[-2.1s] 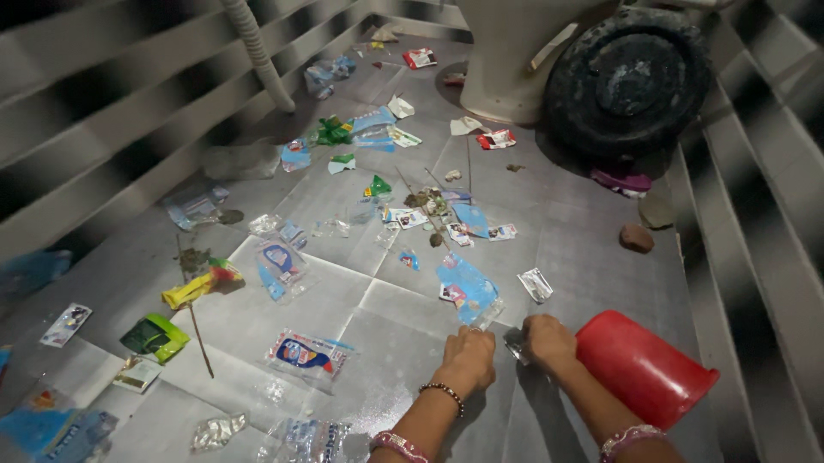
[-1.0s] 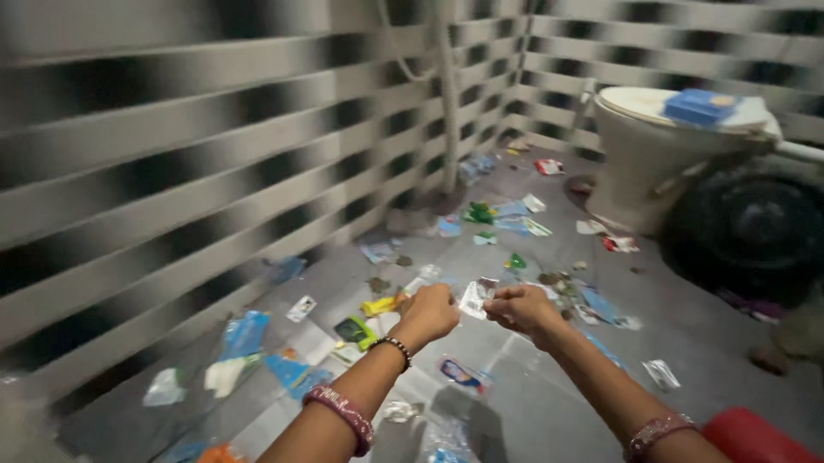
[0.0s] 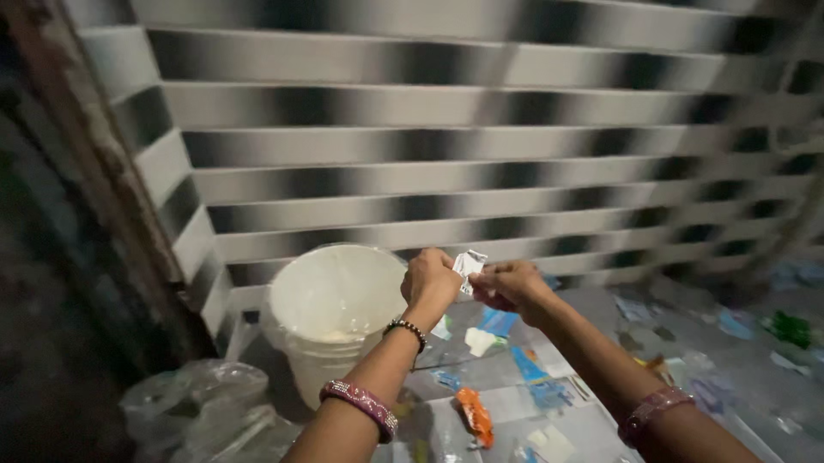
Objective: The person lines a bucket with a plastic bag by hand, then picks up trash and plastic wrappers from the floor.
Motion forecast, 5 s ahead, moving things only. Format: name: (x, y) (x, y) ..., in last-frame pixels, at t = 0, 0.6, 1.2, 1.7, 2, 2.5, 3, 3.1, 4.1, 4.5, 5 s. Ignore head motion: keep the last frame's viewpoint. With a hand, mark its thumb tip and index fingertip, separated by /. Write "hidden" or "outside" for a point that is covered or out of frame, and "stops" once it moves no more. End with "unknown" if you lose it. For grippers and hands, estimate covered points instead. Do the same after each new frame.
small silver foil wrapper: (469, 269) (381, 249) (360, 265) (360, 325) (360, 325) (360, 325) (360, 325) (360, 325) hidden hidden hidden
left hand: (457, 274)/(452, 269) (370, 263)/(366, 258) (353, 275)/(344, 273) (355, 282)/(350, 279) (360, 280)/(351, 279) (397, 258)/(387, 262) (511, 263)/(503, 262) (532, 267)/(523, 264) (810, 380)/(795, 371) outside outside
right hand: (474, 276)/(479, 285) (389, 264)/(394, 267) (372, 277)/(372, 274) (372, 284)/(371, 281) (369, 280)/(369, 277) (394, 258)/(392, 260) (508, 257)/(510, 259) (529, 262)/(530, 265) (810, 379)/(804, 378) outside outside

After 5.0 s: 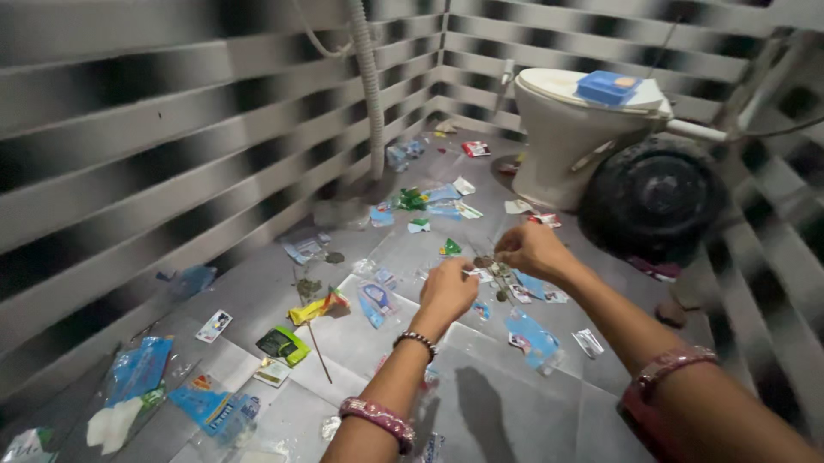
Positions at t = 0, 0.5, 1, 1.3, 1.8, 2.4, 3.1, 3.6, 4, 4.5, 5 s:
blue wrapper with red logo: (529, 283) (529, 283) (529, 283) (529, 283) (529, 283) (517, 261) (523, 267) (524, 262) (523, 250) (493, 232) (427, 220)
left hand: (472, 276)/(471, 267) (524, 267)/(520, 262) (531, 282)/(525, 271) (531, 293)/(523, 278) (521, 297)/(516, 284) (518, 296)/(506, 283) (513, 292)/(501, 277) (513, 283)/(502, 271) (502, 266)/(495, 261) (469, 238)/(466, 241) (403, 221)/(403, 224)
right hand: (500, 258)/(499, 250) (519, 261)/(523, 255) (532, 291)/(529, 283) (523, 303)/(518, 289) (510, 307)/(507, 289) (521, 284)/(521, 272) (534, 259)/(531, 261) (535, 248)/(529, 252) (541, 234)/(533, 238) (511, 224)/(509, 224) (446, 231)/(441, 225)

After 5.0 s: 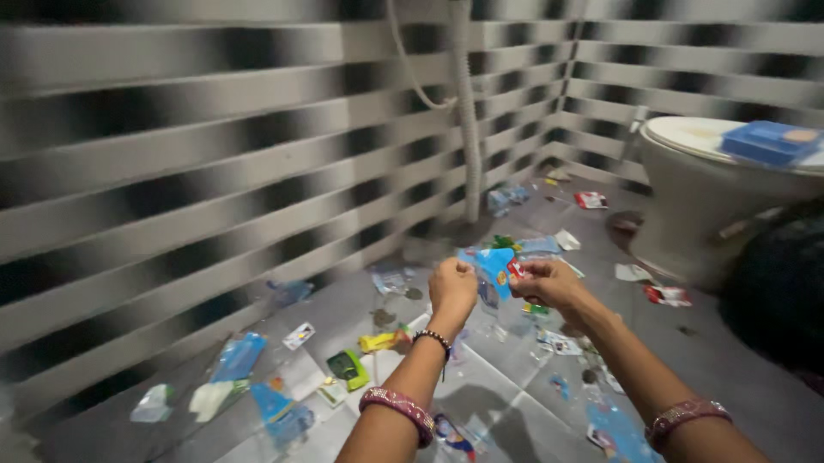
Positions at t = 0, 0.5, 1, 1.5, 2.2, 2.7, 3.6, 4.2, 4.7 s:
blue wrapper with red logo: (493, 270) (375, 248) (230, 246) (43, 283) outside outside outside outside hidden
left hand: (469, 267)/(469, 270) (353, 248)/(357, 249) (213, 247)/(218, 247) (39, 284)/(45, 278) outside outside outside (68, 320)/(63, 325) (289, 284)/(290, 271)
right hand: (513, 284)/(510, 277) (394, 261)/(394, 254) (263, 252)/(268, 243) (99, 281)/(108, 269) outside outside outside (51, 324)/(53, 324) (286, 270)/(291, 272)

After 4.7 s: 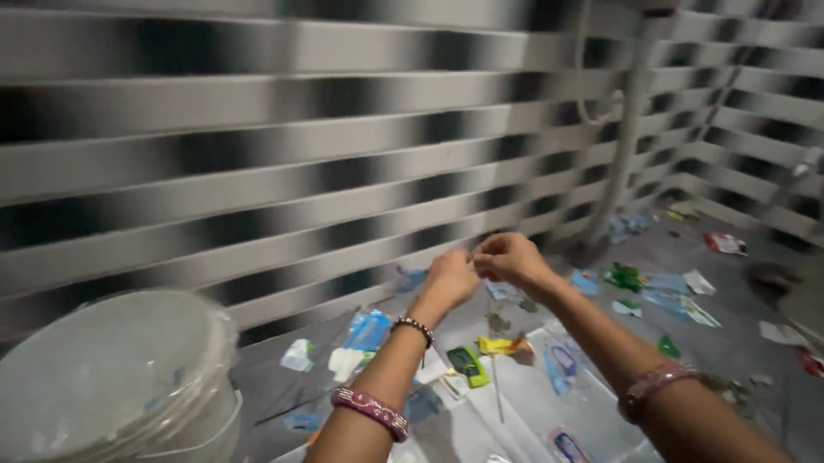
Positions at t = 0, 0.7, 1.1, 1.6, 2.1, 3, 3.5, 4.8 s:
clear wrapper with blue and red patch: hidden (687, 427) (687, 427) (687, 427) (672, 419) (681, 396) (677, 371) (520, 277)
left hand: (473, 272)/(469, 259) (644, 340)/(646, 321) (681, 374)/(683, 358) (698, 415)/(686, 392) (676, 416)/(671, 399) (671, 408)/(669, 398) (660, 382)/(651, 367) (499, 289)/(489, 285)
right hand: (474, 258)/(475, 261) (659, 318)/(655, 318) (703, 364)/(700, 362) (694, 411)/(688, 402) (678, 434)/(669, 414) (692, 406)/(691, 400) (694, 371)/(688, 365) (545, 288)/(548, 275)

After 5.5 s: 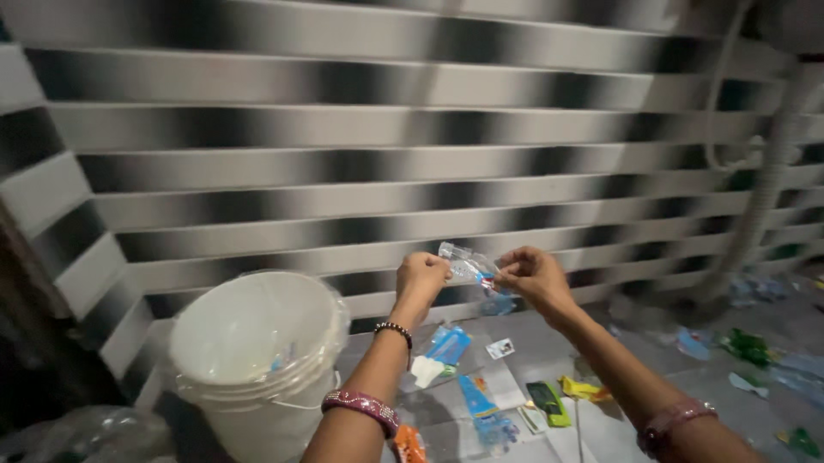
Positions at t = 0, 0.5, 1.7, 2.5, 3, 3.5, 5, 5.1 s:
clear wrapper with blue and red patch: (470, 268) (360, 254) (275, 311) (293, 332) (303, 345) stops
left hand: (446, 266)/(449, 271) (341, 255)/(346, 264) (260, 302)/(257, 306) (312, 266)/(306, 261) (449, 276)/(437, 265) (572, 337)/(561, 325) (595, 403)/(588, 388) (590, 405)/(586, 390)
right hand: (497, 275)/(500, 262) (395, 261)/(400, 245) (287, 311)/(296, 293) (320, 272)/(325, 260) (454, 279)/(460, 271) (575, 334)/(574, 325) (616, 425)/(606, 394) (610, 426)/(601, 392)

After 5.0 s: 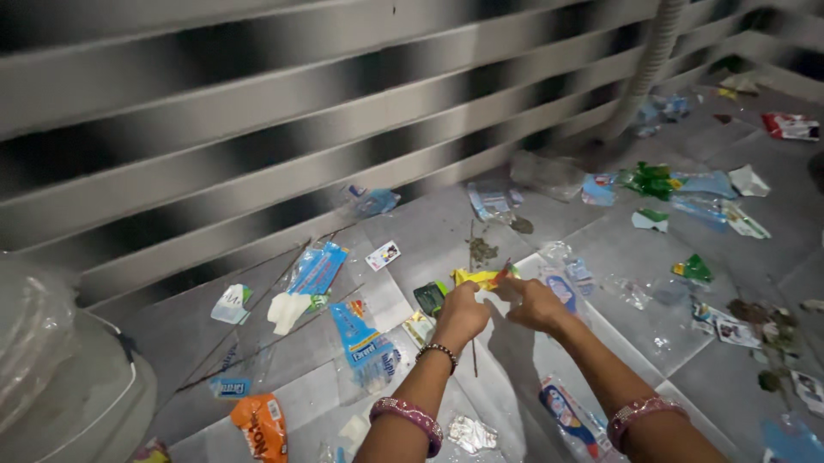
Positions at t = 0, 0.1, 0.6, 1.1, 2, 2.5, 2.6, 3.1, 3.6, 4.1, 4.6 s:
yellow and red wrapper: (484, 277) (484, 277) (488, 275) (483, 255) (425, 209) (317, 201) (293, 199) (110, 206) outside outside outside
left hand: (482, 303)/(477, 285) (477, 307)/(475, 287) (467, 306)/(470, 287) (463, 295)/(458, 275) (394, 242)/(390, 215) (282, 230)/(285, 208) (255, 228)/(258, 206) (94, 228)/(96, 202) outside outside outside
right hand: (512, 315)/(501, 282) (506, 317)/(496, 280) (514, 307)/(507, 277) (517, 283)/(510, 251) (472, 242)/(458, 199) (362, 242)/(341, 195) (340, 243)/(318, 195) (158, 246)/(121, 192) outside outside outside

